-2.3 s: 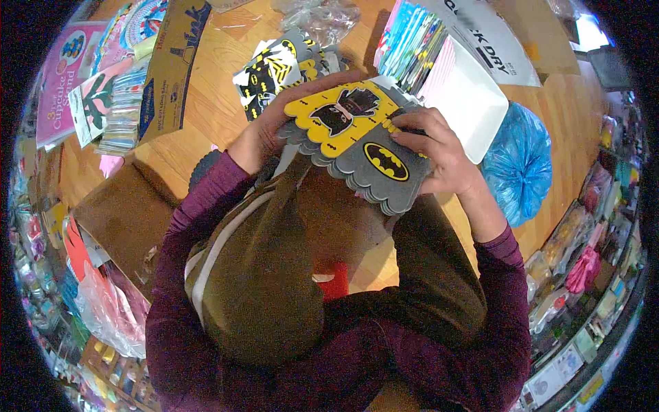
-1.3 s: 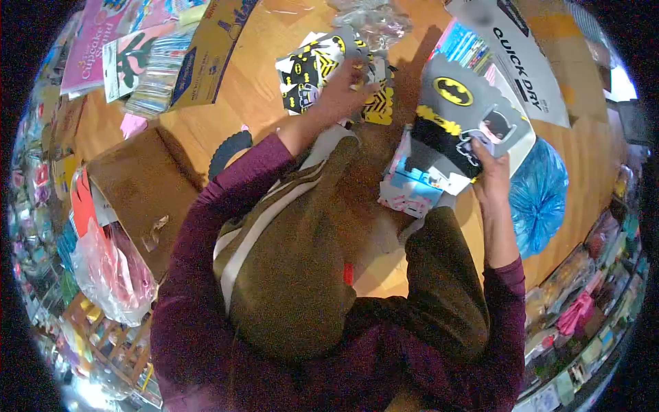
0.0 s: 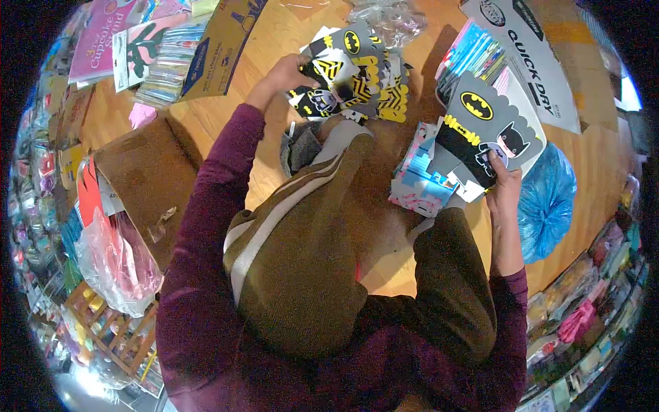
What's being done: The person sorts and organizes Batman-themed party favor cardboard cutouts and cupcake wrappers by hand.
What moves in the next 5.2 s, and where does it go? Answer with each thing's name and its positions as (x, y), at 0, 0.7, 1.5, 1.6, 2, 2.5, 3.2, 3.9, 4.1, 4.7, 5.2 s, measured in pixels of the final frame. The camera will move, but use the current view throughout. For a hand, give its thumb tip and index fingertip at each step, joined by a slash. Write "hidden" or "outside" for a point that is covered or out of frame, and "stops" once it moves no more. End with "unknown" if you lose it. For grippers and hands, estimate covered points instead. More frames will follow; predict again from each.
stack of gray Batman favor boxes: (482, 136) (487, 134) (514, 139) (514, 136) (513, 150) (516, 144) (515, 138) (516, 141) (517, 140) (521, 145) (502, 150)
black chevron Batman favor box: (323, 88) (252, 55) (402, 139) (418, 147) (434, 160) (438, 170) stops
gray and yellow Batman favor box: (358, 60) (358, 60) (358, 60) (358, 60) (358, 60) (346, 67) (346, 71) (343, 99) (335, 94) (397, 82) (484, 122)
left hand: (314, 85)/(310, 67) (240, 60)/(240, 46) (382, 127)/(383, 113) (401, 138)/(402, 129) (402, 156)/(393, 154) (329, 76)/(316, 53) (320, 77)/(316, 42) (312, 102)/(315, 97) (306, 90)/(310, 84) (345, 72)/(356, 66) (431, 110)/(441, 99)
right hand: (491, 154)/(497, 142) (496, 153)/(499, 143) (517, 157)/(523, 152) (519, 154)/(524, 149) (517, 164)/(522, 159) (524, 162)/(528, 157) (525, 158)/(530, 151) (525, 160)/(529, 153) (524, 160)/(530, 152) (529, 161)/(534, 155) (514, 170)/(515, 158)

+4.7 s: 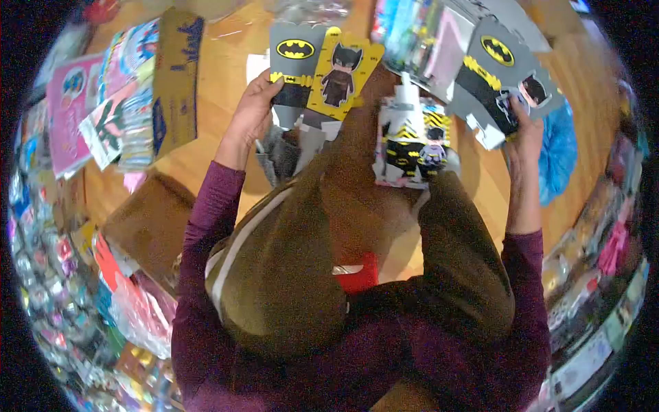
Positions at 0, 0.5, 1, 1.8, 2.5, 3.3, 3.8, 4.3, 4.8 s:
stack of gray Batman favor boxes: (498, 84) (479, 97) (440, 103) (464, 96) (462, 95) (466, 95) (467, 95) (527, 114) (529, 137)
gray and yellow Batman favor box: (317, 74) (414, 76) hidden hidden hidden hidden hidden hidden hidden
black and white cupcake wrappers: (257, 68) (257, 68) (257, 68) (278, 72) (277, 79) (221, 73) (245, 80) (352, 97) (429, 140)
left hand: (286, 80)/(295, 68) (385, 83)/(393, 67) (393, 113)/(389, 91) (283, 93)/(254, 79) (276, 92)/(252, 75) (219, 82)/(203, 73) (236, 95)/(230, 85) (336, 96)/(331, 79) (422, 138)/(421, 125)
right hand: (513, 100)/(517, 91) (498, 115)/(497, 101) (462, 112)/(461, 98) (480, 107)/(480, 94) (478, 108)/(478, 97) (479, 106)/(480, 95) (480, 107)/(481, 97) (538, 124)/(540, 117) (541, 145)/(541, 139)

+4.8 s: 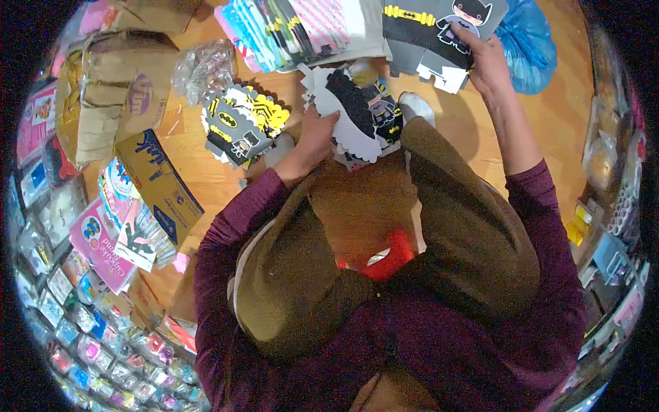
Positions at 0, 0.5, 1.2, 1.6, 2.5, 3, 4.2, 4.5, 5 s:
stack of gray Batman favor boxes: (438, 31) (461, 44) (481, 62) (478, 57) (435, 39) (351, 78) (391, 71) stops
black and white cupcake wrappers: (348, 111) (245, 126) (377, 114) (291, 150) stops
gray Batman favor box: (233, 132) (233, 132) (233, 132) (233, 132) (209, 137) (335, 80) hidden hidden hidden
polka dot and chevron cupcake wrappers: hidden hidden hidden hidden (252, 133) (252, 133) (240, 128) (241, 128) (269, 143)
left hand: (341, 113)/(337, 102) (222, 132)/(222, 126) (342, 109)/(334, 105) (314, 110)/(301, 112) (191, 143)/(190, 137) (299, 87)/(288, 76) (251, 139)/(215, 132) (256, 146)/(221, 135) (266, 158)/(258, 148)
right hand: (456, 28)/(455, 21) (488, 31)/(490, 25) (495, 66)/(496, 61) (495, 68)/(494, 61) (455, 49)/(458, 40) (392, 39)/(364, 45) (413, 74)/(413, 60) stops

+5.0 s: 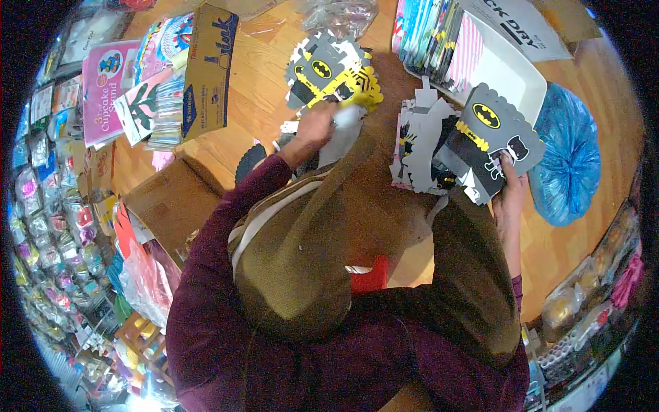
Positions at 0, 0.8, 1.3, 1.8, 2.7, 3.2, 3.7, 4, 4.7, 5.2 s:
stack of gray Batman favor boxes: (490, 142) (497, 142) (499, 144) (502, 143) (495, 132) (439, 116) (534, 147) (523, 171) (504, 72) (465, 56)
polka dot and chevron cupcake wrappers: (345, 113) (351, 102) (416, 143) (424, 138) stops
gray and yellow Batman favor box: (319, 80) (319, 80) (319, 80) (319, 80) (332, 57) (439, 112) hidden hidden hidden hidden
left hand: (332, 123)/(334, 110) (358, 91)/(358, 93) (411, 132)/(407, 133) (392, 115)/(384, 110) (301, 40)/(308, 32) (416, 93)/(401, 68) (326, 88)/(321, 81) (293, 113)/(282, 104) (302, 134)/(289, 119) (294, 140)/(285, 123)
right hand: (504, 157)/(507, 147) (509, 159)/(515, 154) (514, 161)/(517, 154) (513, 158)/(516, 153) (506, 149)/(513, 141) (451, 136)/(459, 116) (539, 169)/(545, 156) (520, 183)/(530, 171) (504, 75)/(512, 81) (457, 58)/(475, 61)

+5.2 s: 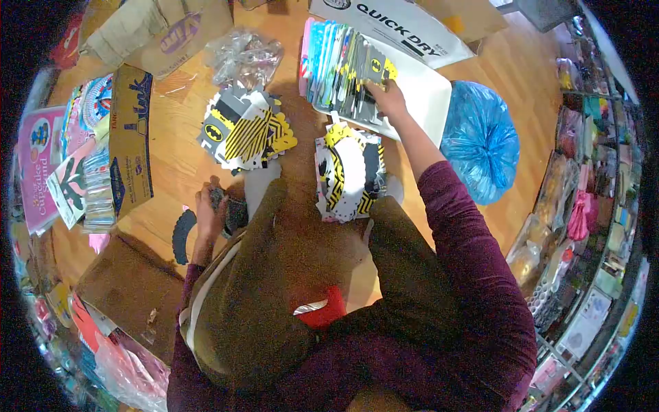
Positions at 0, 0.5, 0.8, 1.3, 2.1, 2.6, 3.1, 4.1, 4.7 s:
stack of gray Batman favor boxes: (373, 80) (365, 72) (369, 76) (364, 69) stops
yellow-striped Batman favor box: (237, 128) (237, 128) (237, 128) (237, 128) (237, 128) (236, 128) (248, 141) (250, 136) (249, 142)
gray cleaning cloth: (229, 210) (229, 210) (230, 204) (226, 211) (178, 238) (275, 125) (241, 133) (227, 151) (289, 115)
left hand: (222, 199)/(211, 184) (224, 204)/(211, 186) (235, 204)/(221, 182) (220, 216)/(214, 207) (191, 232)/(179, 216) (207, 145)/(192, 135) (215, 158)/(209, 158) (230, 161)/(225, 155) (241, 171)/(212, 151)
right hand: (365, 85)/(383, 83) (363, 85)/(375, 83) (370, 91)/(383, 87) (388, 92)/(405, 84) (202, 208)/(206, 191) (292, 123)/(286, 109) (259, 125)/(261, 108) (259, 131)/(243, 122) (300, 110)/(302, 105)

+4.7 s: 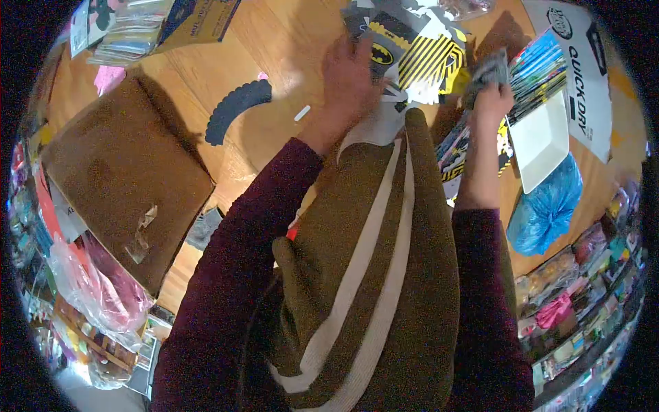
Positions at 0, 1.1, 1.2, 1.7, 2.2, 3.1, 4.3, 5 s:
yellow-striped Batman favor box: (407, 57) (366, 37) (382, 46) (387, 75) (402, 73) (402, 70) (416, 72) (489, 174)
gray cleaning cloth: (486, 78) (494, 87) (494, 79) (389, 47) (382, 68) (363, 59) (286, 87) (286, 87)
left hand: (385, 81)/(370, 34) (312, 39)/(323, 25) (336, 47)/(346, 37) (375, 78)/(375, 75) (378, 88)/(376, 78) (381, 81)/(380, 72) (360, 54)/(360, 51) (385, 74)/(390, 75)
right hand: (491, 81)/(489, 74) (494, 96)/(497, 77) (489, 88)/(499, 69) (419, 65)/(412, 30) (412, 71)/(404, 47) (380, 63)/(366, 42) (469, 69)/(467, 58) (515, 185)/(519, 175)

